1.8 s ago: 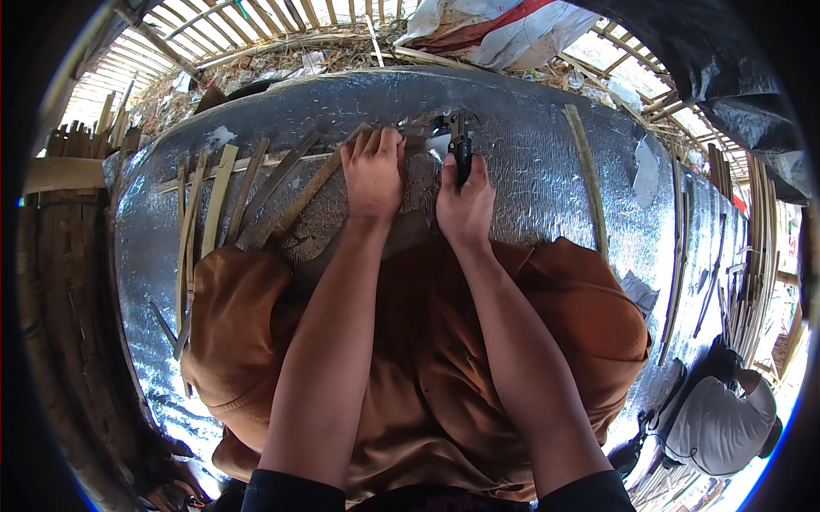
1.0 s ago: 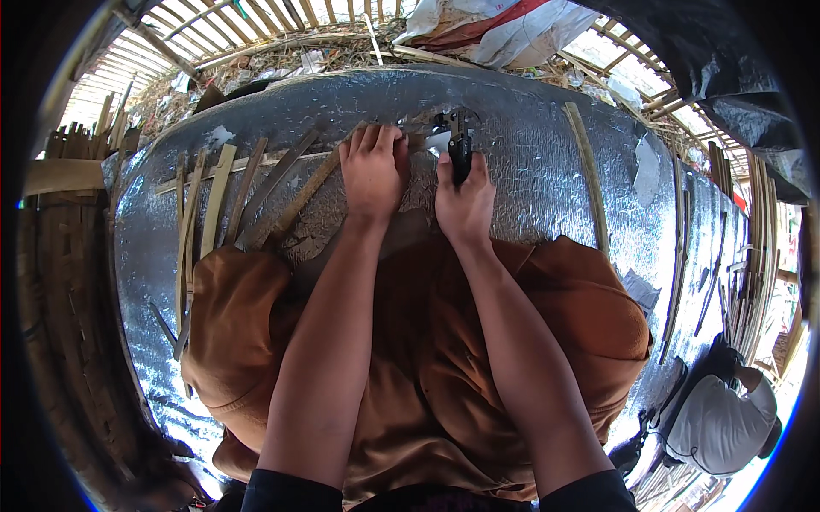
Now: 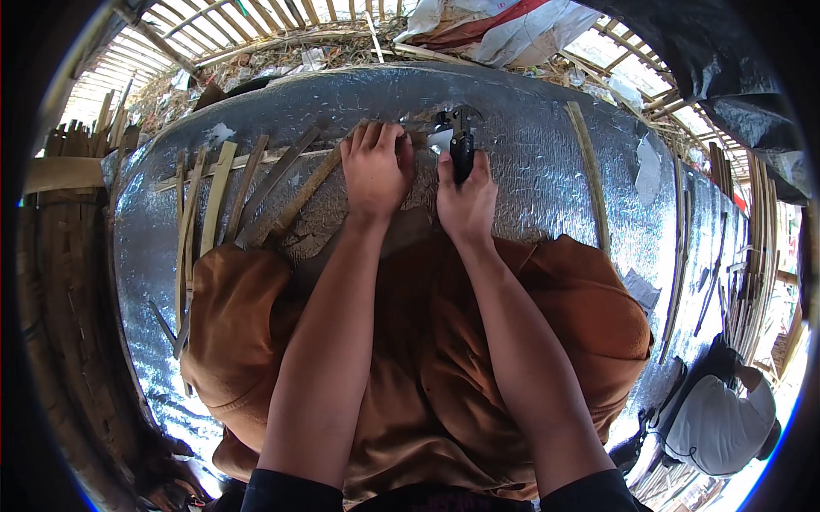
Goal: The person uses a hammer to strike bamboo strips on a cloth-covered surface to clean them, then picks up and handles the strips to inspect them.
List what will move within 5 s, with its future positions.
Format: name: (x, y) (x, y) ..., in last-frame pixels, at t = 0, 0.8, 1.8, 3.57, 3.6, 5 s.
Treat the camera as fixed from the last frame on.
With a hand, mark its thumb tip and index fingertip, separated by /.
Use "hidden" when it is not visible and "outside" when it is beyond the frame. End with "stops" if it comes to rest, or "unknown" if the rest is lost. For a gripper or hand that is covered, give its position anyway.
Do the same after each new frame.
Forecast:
black claw hammer: (462, 142) (462, 142) (462, 143) (433, 153) stops
long pale bamboo strip: (301, 154) (300, 154) (301, 154) (272, 151) stops
left hand: (404, 141)/(399, 134) (403, 142)/(399, 134) (403, 142)/(398, 132) (339, 158)/(317, 155) (339, 159)/(316, 157) (342, 152)/(320, 153)

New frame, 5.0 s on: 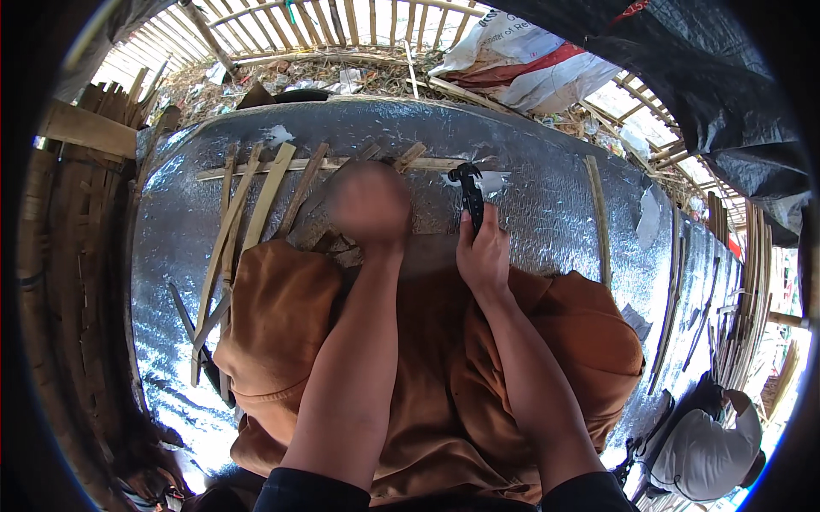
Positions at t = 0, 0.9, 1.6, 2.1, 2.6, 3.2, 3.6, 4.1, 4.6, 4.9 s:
black claw hammer: (471, 193) (467, 186) (470, 186) (465, 187) (470, 186) (479, 176) (503, 180) (508, 177) (489, 170) (491, 177)
right hand: (466, 215)/(480, 209) (463, 209)/(476, 202) (466, 209)/(482, 199) (465, 208)/(483, 196) (465, 210)/(480, 199) (467, 205)/(485, 197) (478, 202)/(497, 196) (497, 192)/(508, 191) (479, 190)/(492, 187) (482, 194)/(495, 192)

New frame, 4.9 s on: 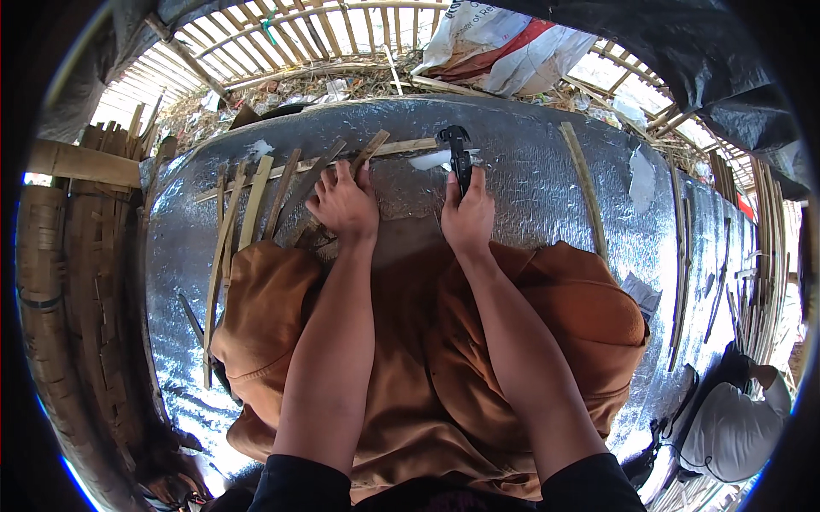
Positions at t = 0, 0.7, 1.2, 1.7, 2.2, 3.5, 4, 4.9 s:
black claw hammer: (460, 157) (435, 163) (432, 161) (460, 146) (441, 149) (431, 154) (465, 142) (488, 150)
right hand: (453, 175)/(467, 172) (439, 181)/(457, 170) (435, 177)/(455, 167) (436, 167)/(456, 164) (431, 177)/(451, 173) (437, 167)/(457, 167) (436, 172)/(454, 168) (473, 159)/(478, 168)

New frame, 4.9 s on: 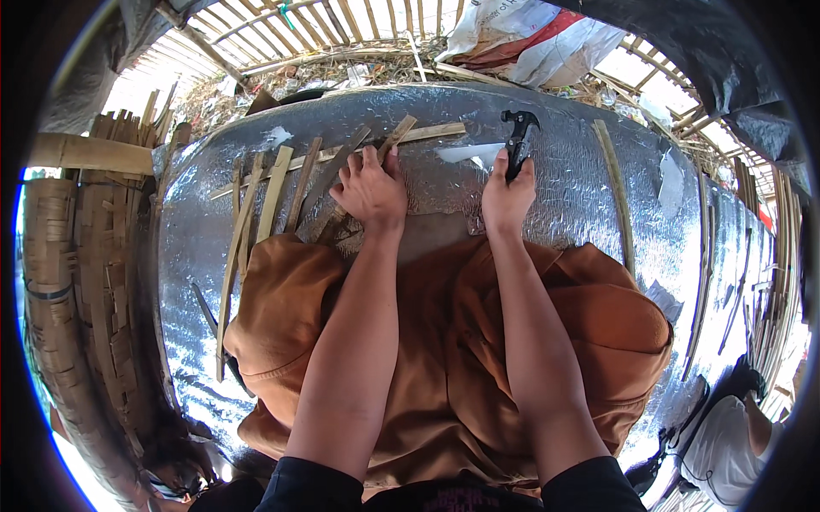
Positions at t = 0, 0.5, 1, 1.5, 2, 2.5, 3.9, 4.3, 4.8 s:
black claw hammer: (518, 143) (512, 143) (506, 140) (506, 141) (492, 191) (478, 177) (481, 172) (479, 173) (477, 165)
long pale bamboo strip: (331, 154) (331, 154) (361, 157) (351, 161) (337, 164) stops
left hand: (390, 151)/(369, 153) (389, 159)/(367, 155) (444, 150)/(440, 134) (446, 150)/(441, 136) (389, 176)/(363, 184) stops
right hand: (501, 152)/(506, 162) (496, 152)/(502, 161) (492, 150)/(499, 164) (492, 150)/(499, 163) (512, 185)/(510, 159) (494, 188)/(507, 164) (495, 182)/(505, 158) stops

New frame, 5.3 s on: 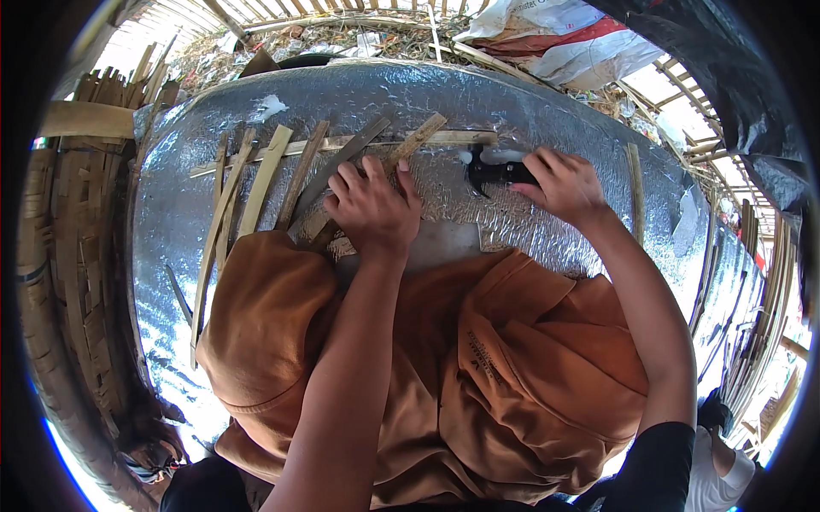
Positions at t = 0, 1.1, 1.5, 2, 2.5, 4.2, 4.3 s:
black claw hammer: (500, 173) (507, 159) (530, 169) (585, 284) (611, 319) (605, 430) (610, 423)
left hand: (399, 165)/(369, 170) (400, 167)/(368, 169) (402, 163)/(368, 167) (398, 189)/(363, 170) (279, 303)/(251, 265) (334, 472)/(309, 466) (334, 467)/(310, 463)
right hand: (515, 190)/(529, 165) (524, 170)/(525, 143) (547, 184)/(554, 151) (582, 307)/(601, 273) (597, 346)/(643, 315) (617, 420)/(618, 428) (617, 417)/(618, 425)

